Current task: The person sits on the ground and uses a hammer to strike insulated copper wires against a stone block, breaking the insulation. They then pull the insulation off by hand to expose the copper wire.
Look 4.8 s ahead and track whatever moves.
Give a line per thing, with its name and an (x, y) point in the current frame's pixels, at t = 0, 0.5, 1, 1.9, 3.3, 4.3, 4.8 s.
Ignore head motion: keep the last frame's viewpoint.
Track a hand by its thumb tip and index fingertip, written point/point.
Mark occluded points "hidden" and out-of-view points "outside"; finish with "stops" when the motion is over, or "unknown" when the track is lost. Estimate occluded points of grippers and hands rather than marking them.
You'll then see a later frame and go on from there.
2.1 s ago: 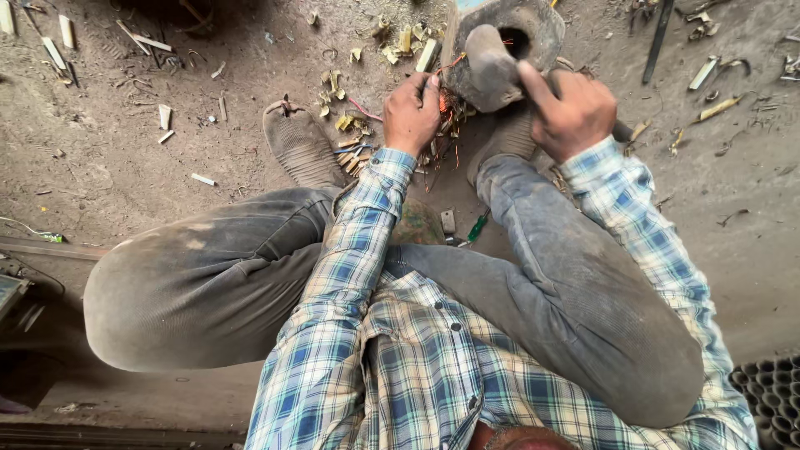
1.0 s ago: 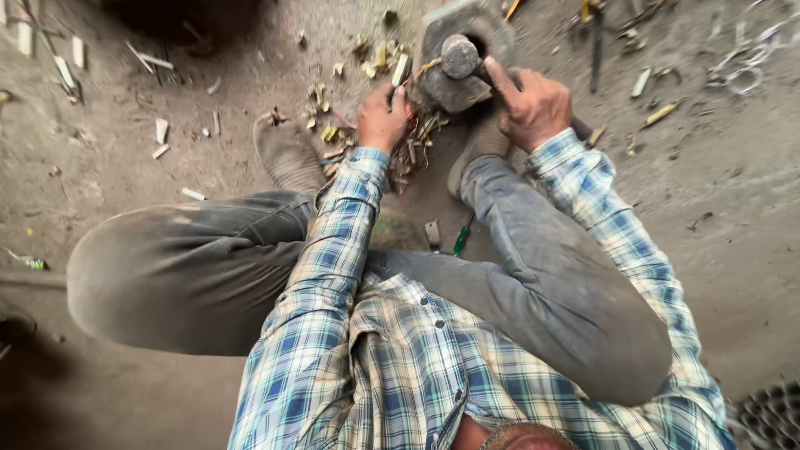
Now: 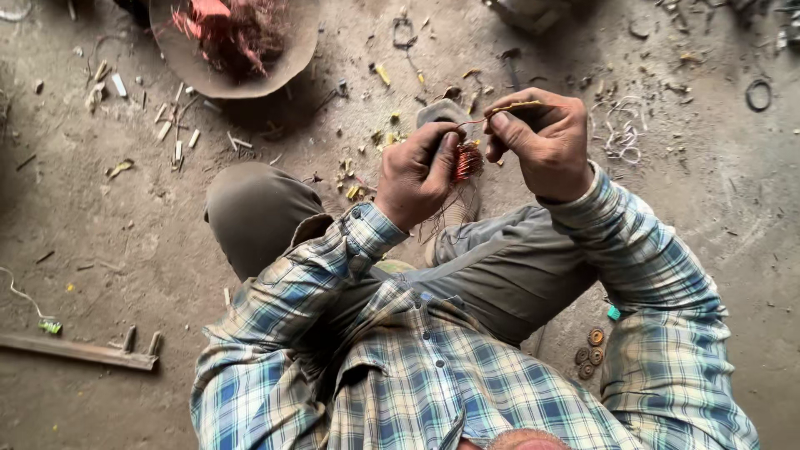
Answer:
copper wire coil with yellow leads: (465, 162) (474, 207) (452, 214) (453, 209) (441, 212) (433, 184) (437, 171)
left hand: (452, 139)/(457, 130) (463, 182)/(468, 182) (441, 179)/(451, 188) (450, 197)/(455, 179) (441, 198)/(445, 184) (412, 154)/(428, 155) (430, 176)/(421, 138)
right hand: (495, 119)/(487, 113) (532, 127)/(531, 131) (529, 129)/(530, 136) (497, 164)/(497, 155) (478, 162)/(474, 157) (455, 194)/(435, 162) (458, 169)/(445, 157)

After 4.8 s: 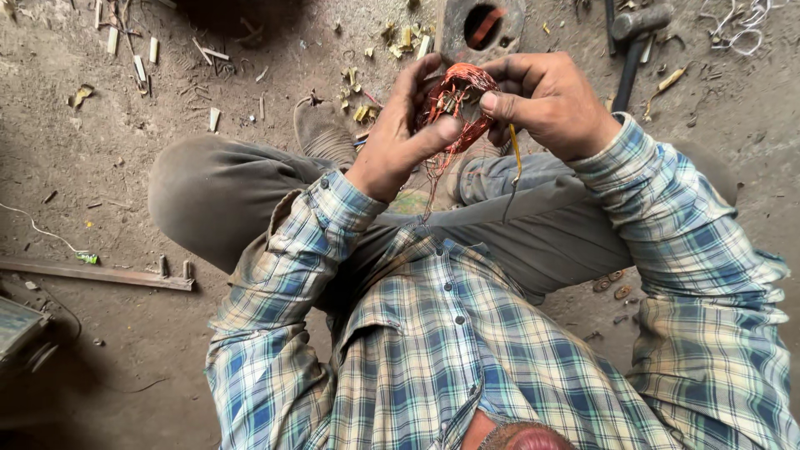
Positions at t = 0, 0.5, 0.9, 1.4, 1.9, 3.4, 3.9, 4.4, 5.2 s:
hammer with black handle: (636, 44) (636, 44) (636, 44) (636, 44) (636, 44) hidden hidden hidden outside
copper wire coil with yellow leads: (459, 108) (459, 111) (448, 106) (436, 120) (421, 127) (454, 72) (469, 50) (465, 17) (462, 22)
left hand: (448, 123)/(440, 56) (455, 115)/(446, 60) (439, 121)/(441, 78) (443, 107)/(443, 94) (425, 92)/(427, 98) (459, 48)/(459, 43) (473, 17)/(469, 21) outside/(461, 1) outside/(458, 3)
right hand: (488, 104)/(471, 84) (484, 98)/(470, 68) (515, 106)/(492, 53) (530, 80)/(515, 51) (533, 90)/(524, 56) unknown

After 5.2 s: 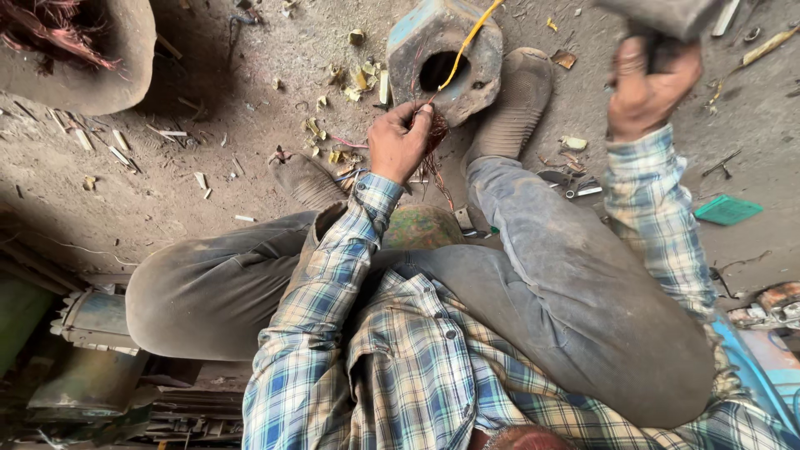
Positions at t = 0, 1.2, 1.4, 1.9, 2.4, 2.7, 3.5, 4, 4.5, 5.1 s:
hammer with black handle: (660, 22) (552, 0) (645, 7) (555, 3) (655, 9) (675, 67) (695, 47) (684, 67) (647, 9) (551, 68)
copper wire coil with yellow leads: (432, 132) (434, 129) (439, 128) (437, 133) (442, 142) (446, 159) (472, 219) (433, 171) (402, 138) (420, 136)
left hand: (426, 105)/(423, 100) (430, 109)/(423, 101) (430, 110)/(423, 105) (431, 112)/(422, 106) (436, 123)/(433, 115) (443, 142)/(443, 133) (458, 193)/(465, 192) (420, 144)/(428, 141) (386, 120)/(389, 117) (401, 116)/(409, 116)
right hand: (641, 38)/(654, 23) (561, 30)/(582, 29) (620, 8)/(618, 16) (566, 24)/(582, 25) (638, 21)/(653, 8) (579, 65)/(576, 32) (612, 43)/(603, 51) (590, 35)/outside (645, 43)/(664, 17) (537, 92)/(548, 59)

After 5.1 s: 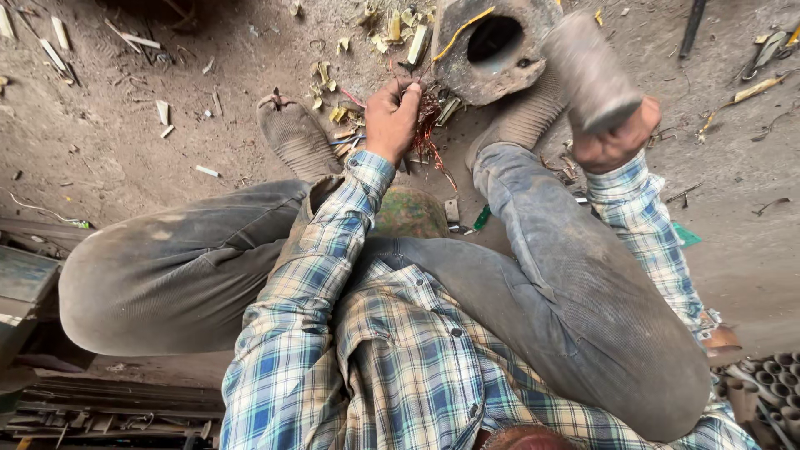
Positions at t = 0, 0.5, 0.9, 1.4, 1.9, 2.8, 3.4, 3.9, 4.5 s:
hammer with black handle: (598, 81) (531, 67) (497, 77) (471, 83) (461, 73) (497, 58) (515, 20) (464, 75) (477, 74)
copper wire coil with yellow leads: (426, 115) (434, 114) (442, 115) (445, 109) (448, 109) (428, 92) (436, 81) stops
left hand: (413, 88)/(418, 90) (421, 88)/(424, 88) (425, 84)/(426, 85) (428, 81)/(430, 81) (434, 83)/(436, 84) (423, 91)/(417, 78) (430, 87)/(421, 73) (432, 78)/(426, 67) (432, 79)/(426, 67)
right hand: (577, 102)/(593, 71) (524, 89)/(528, 52) (518, 97)/(505, 84) (507, 95)/(498, 62) (499, 96)/(494, 61) (518, 65)/(519, 41) (529, 54)/(533, 35) (501, 80)/(506, 45) (507, 81)/(511, 36)

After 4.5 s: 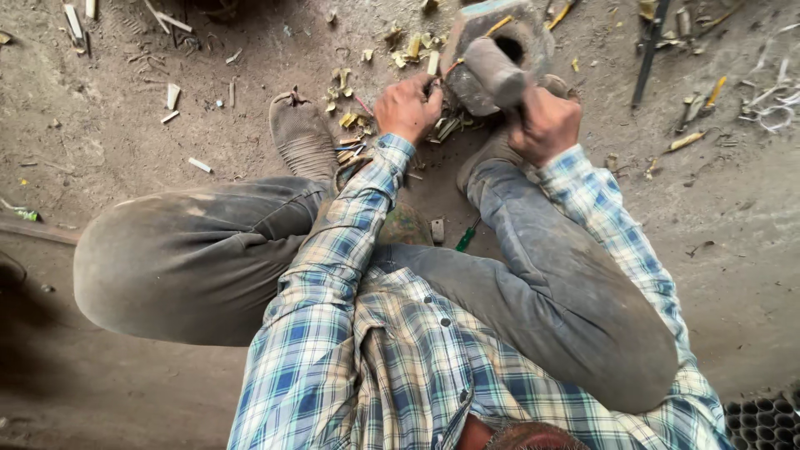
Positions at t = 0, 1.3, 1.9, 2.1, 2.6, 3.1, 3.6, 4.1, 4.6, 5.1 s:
hammer with black handle: (502, 77) (688, 99) stops
copper wire coil with yellow leads: (442, 90) (476, 281) (469, 371) (479, 386) (463, 377) (467, 381) (462, 367) (461, 373) (449, 348) (424, 344)
left hand: (437, 91)/(431, 80) (499, 277)/(500, 254) (486, 363)/(495, 342) (492, 376)/(505, 355) (476, 347)/(488, 333) (477, 355)/(488, 344) (469, 339)/(480, 327) (464, 338)/(479, 319) (447, 342)/(459, 325) (429, 322)/(440, 313)
right hand: (510, 98)/(521, 59) (786, 406)/(783, 404) (543, 361)/(542, 375) (553, 362)/(552, 373) (614, 368)/(598, 374) (557, 365)/(561, 373) (579, 349)/(568, 340) (632, 397)/(610, 329) (622, 297)/(621, 298) (764, 235)/(768, 197)

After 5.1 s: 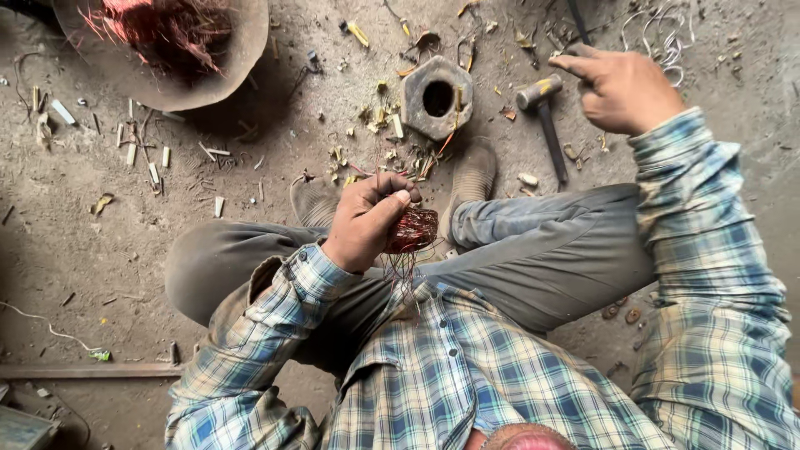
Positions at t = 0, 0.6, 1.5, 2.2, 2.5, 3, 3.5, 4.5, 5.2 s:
copper wire coil with yellow leads: (411, 230) (409, 202) (403, 196) (430, 230) (439, 251) (444, 244) (413, 215) (404, 226) (425, 217)
left hand: (403, 196)/(412, 195) (407, 199)/(405, 186) (396, 186)/(393, 182) (423, 211)/(424, 209) (432, 225)/(437, 224) (431, 221)/(440, 222) (396, 186)/(405, 188) (392, 197)/(401, 196) (416, 202)/(420, 200)
right hand: (586, 78)/(562, 58) (491, 131)/(484, 123) (489, 150)/(473, 137) (481, 163)/(490, 156) (493, 156)/(506, 155) (515, 133)/(532, 134) (514, 120)/(513, 112) (628, 32)/(619, 29) (522, 127)/(509, 119)

